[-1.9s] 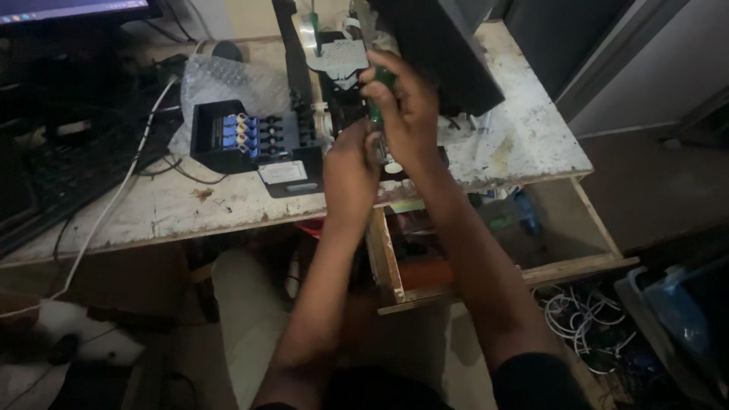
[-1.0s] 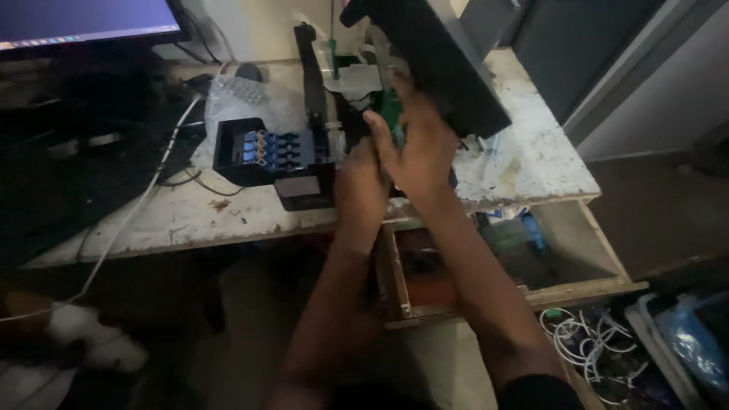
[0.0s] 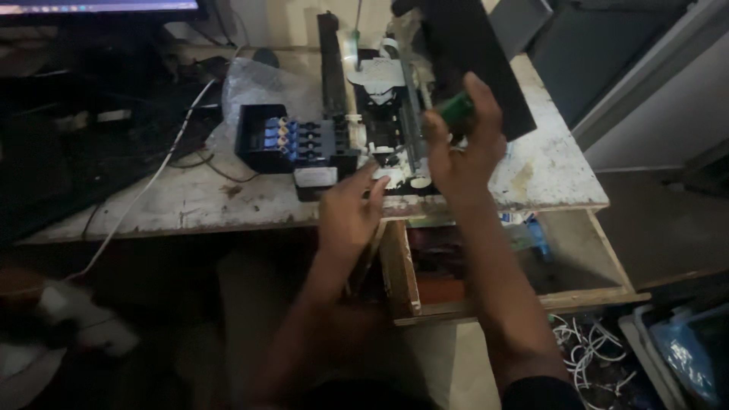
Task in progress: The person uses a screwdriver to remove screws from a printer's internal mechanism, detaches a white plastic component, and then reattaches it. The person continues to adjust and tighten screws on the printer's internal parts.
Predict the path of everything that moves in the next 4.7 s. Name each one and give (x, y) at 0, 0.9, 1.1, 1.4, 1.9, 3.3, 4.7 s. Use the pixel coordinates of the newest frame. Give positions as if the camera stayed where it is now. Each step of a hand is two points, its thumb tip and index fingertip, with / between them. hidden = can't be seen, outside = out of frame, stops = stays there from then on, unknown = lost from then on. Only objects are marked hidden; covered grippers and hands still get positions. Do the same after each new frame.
green-handled screwdriver: (447, 116) (432, 122) (428, 119) (431, 117) (404, 127) (400, 138) (404, 123)
left hand: (385, 180)/(374, 164) (190, 181)/(179, 175) (201, 171)/(169, 153) (200, 172)/(181, 165) (194, 177)/(185, 177) (385, 174)/(376, 149) (384, 159)/(384, 139)
right hand: (432, 111)/(473, 76) (415, 118)/(445, 94) (414, 119)/(445, 88) (416, 121)/(452, 91) (385, 135)/(412, 98) (389, 125)/(405, 97) (386, 123)/(399, 86)

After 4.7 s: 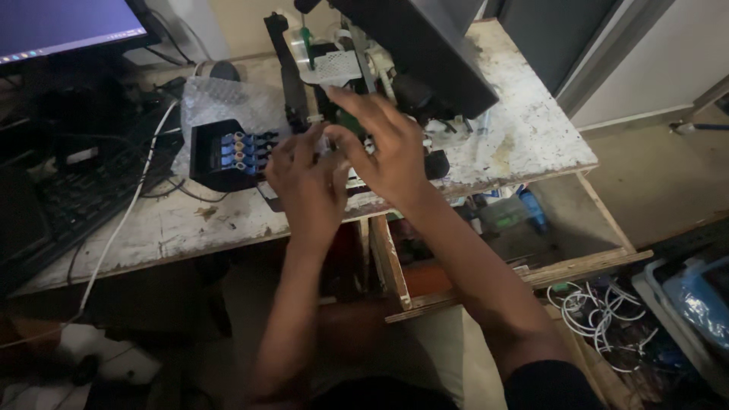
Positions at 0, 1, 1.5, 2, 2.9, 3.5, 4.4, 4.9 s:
green-handled screwdriver: (349, 125) (402, 105) (406, 103) (429, 135) hidden hidden hidden (511, 170)
left hand: (348, 164)/(343, 143) (353, 185)/(349, 177) (349, 179)/(345, 170) (163, 206)/(158, 206) (147, 213)/(138, 211) (147, 211)/(138, 211) (149, 205)/(143, 206) (149, 203)/(141, 212)
right hand: (333, 128)/(333, 88) (382, 100)/(416, 53) (381, 100)/(415, 60) (420, 137)/(419, 106) (419, 150)/(429, 166) (421, 150)/(427, 161) (455, 133)/(467, 123) (436, 119)/(441, 116)

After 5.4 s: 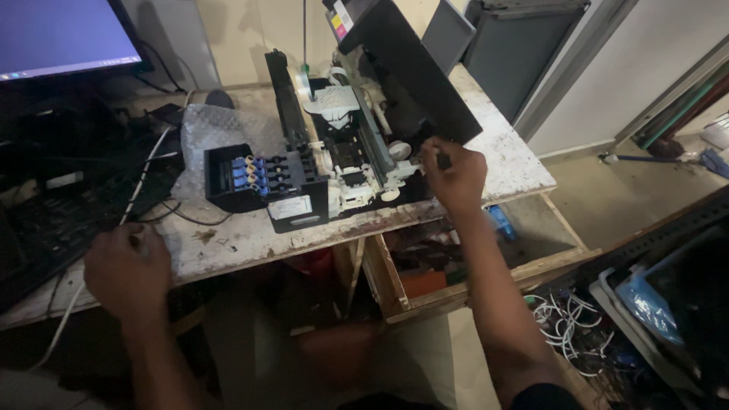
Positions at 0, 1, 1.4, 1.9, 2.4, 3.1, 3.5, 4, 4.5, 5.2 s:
green-handled screwdriver: hidden hidden hidden hidden (486, 201) (490, 220) (488, 215) hidden hidden hidden
left hand: (147, 233)/(137, 238) (147, 232)/(138, 237) (149, 235)/(139, 238) (303, 232)/(291, 232) (357, 206)/(354, 205) (357, 212)/(352, 212) (358, 213)/(356, 208) (354, 217)/(355, 212) (354, 217)/(355, 211) (349, 221)/(354, 211)
right hand: (425, 146)/(427, 144) (437, 174)/(447, 167) (425, 196)/(413, 178) (419, 200)/(412, 182) (418, 191)/(413, 186) (418, 193)/(417, 187) (417, 198)/(418, 188) (416, 197)/(423, 186) (417, 178)/(425, 180) (423, 193)/(435, 187)

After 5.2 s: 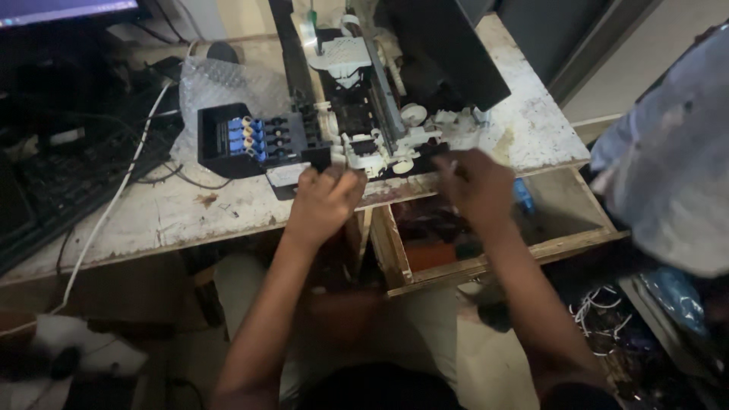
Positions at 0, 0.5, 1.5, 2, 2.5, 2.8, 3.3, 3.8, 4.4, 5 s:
white plastic pump assembly with black tube: (376, 161) (387, 177) (390, 195) (391, 197) (392, 203) (390, 206) (388, 207) (389, 204) (392, 199) (408, 179)
left hand: (352, 190)/(358, 180) (364, 210)/(366, 204) (372, 237)/(389, 228) (380, 244)/(393, 236) (360, 228)/(348, 201) (357, 232)/(349, 207) (355, 229)/(344, 203) (369, 241)/(355, 212) (393, 246)/(356, 201) (406, 231)/(352, 189)
right hand: (435, 163)/(449, 156) (406, 191)/(419, 181) (410, 207)/(433, 199) (414, 206)/(434, 198) (430, 196)/(439, 201) (436, 193)/(450, 204) (418, 205)/(431, 194) (418, 203)/(426, 190) (414, 208)/(433, 195) (426, 219)/(453, 198)

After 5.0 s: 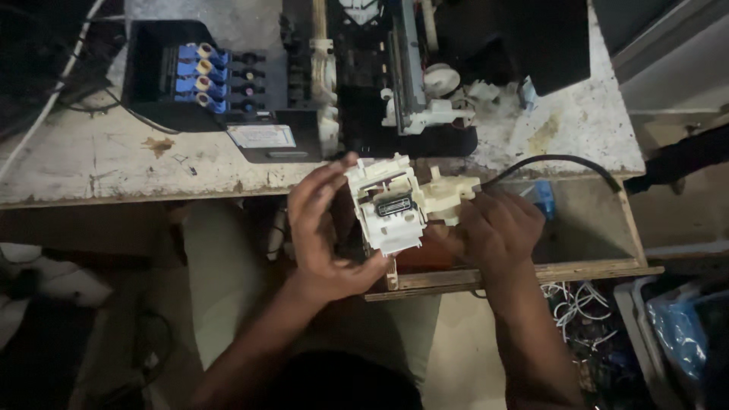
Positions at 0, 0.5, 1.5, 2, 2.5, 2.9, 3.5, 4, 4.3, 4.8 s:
white plastic pump assembly with black tube: (406, 203) (412, 199) (414, 212) (413, 210) (410, 201) (410, 199) (402, 193) (417, 216) (422, 216) (425, 204)
left hand: (394, 242)/(326, 184) (403, 237)/(342, 189) (390, 238)/(384, 219) (391, 244)/(354, 236) (392, 230)/(367, 221) (401, 249)/(380, 233) (371, 231)/(372, 225) (392, 253)/(398, 266) (395, 252)/(402, 260) (399, 247)/(401, 246)
right hand: (425, 224)/(466, 206) (430, 220)/(471, 206) (462, 220)/(468, 237) (461, 214)/(471, 240) (425, 223)/(467, 230) (426, 219)/(471, 228) (434, 218)/(466, 208) (444, 211)/(472, 207) (450, 210)/(470, 201) (453, 202)/(473, 201)

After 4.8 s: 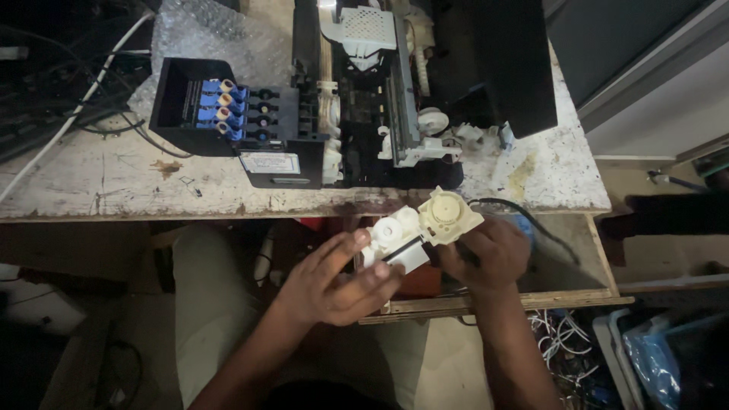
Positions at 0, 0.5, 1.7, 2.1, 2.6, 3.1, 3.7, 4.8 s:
white plastic pump assembly with black tube: (416, 231) (417, 231) (407, 215) (407, 215) (407, 212) (406, 214) (405, 212) (393, 208)
left hand: (391, 271)/(394, 269) (399, 269)/(393, 260) (374, 248)/(397, 250) (367, 249)/(395, 248) (370, 248)/(399, 250) (367, 256)/(397, 250) (367, 255)/(395, 249) (351, 250)/(376, 232)
right hand: (441, 231)/(460, 230) (438, 232)/(452, 228) (432, 231)/(457, 227) (431, 230)/(454, 225) (432, 229)/(454, 226) (427, 229)/(450, 224) (428, 229)/(450, 222) (413, 225)/(438, 218)

